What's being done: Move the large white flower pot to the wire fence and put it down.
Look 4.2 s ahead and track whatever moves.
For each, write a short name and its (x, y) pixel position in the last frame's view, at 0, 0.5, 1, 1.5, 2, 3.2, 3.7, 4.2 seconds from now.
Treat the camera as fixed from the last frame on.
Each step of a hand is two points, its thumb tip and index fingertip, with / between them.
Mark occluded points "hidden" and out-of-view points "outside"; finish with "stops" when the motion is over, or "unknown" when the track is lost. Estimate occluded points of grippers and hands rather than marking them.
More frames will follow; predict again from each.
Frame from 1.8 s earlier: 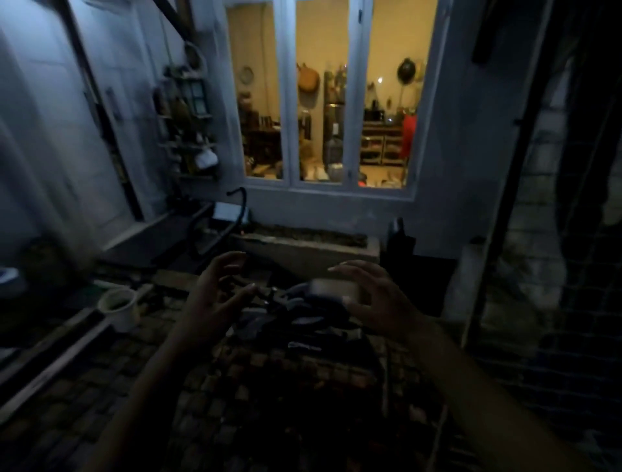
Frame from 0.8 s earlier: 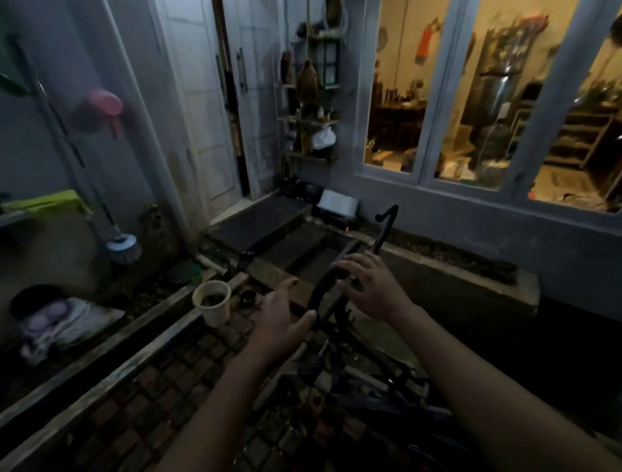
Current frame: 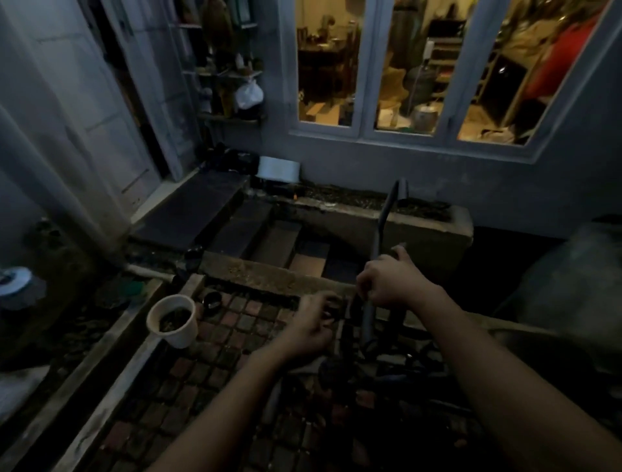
large white flower pot: (174, 321) (174, 321) (174, 321) (174, 321) (170, 322) (164, 342) (164, 336) (166, 332)
left hand: (330, 330)/(333, 299) (177, 250)/(178, 225) (130, 287)/(124, 273) (174, 336)/(167, 329) (157, 338)/(145, 333) unknown
right hand: (369, 293)/(365, 296) (248, 244)/(241, 230) (179, 272)/(177, 260) (185, 333)/(184, 323) (182, 330)/(182, 326) (168, 350)/(175, 333) (183, 358)/(191, 337) (184, 352)/(190, 332)

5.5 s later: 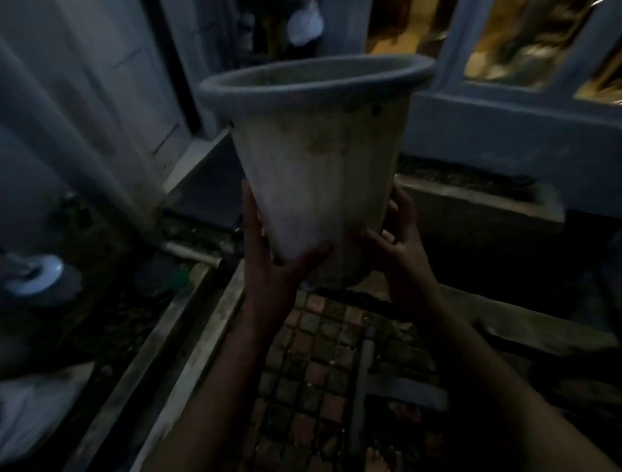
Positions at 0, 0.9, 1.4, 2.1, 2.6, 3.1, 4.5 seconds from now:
large white flower pot: (319, 170) hidden hidden hidden hidden outside outside

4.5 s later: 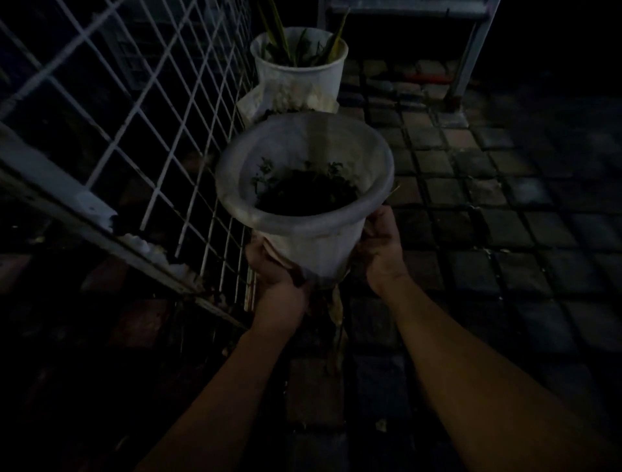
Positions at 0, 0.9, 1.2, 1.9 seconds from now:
left hand: (308, 274)/(275, 251) (312, 259)/(315, 228) (283, 204)/(292, 195) (267, 215)/(276, 229)
right hand: (352, 237)/(356, 210) (355, 173)/(336, 163) (353, 229)/(352, 235) (297, 239)/(307, 242)

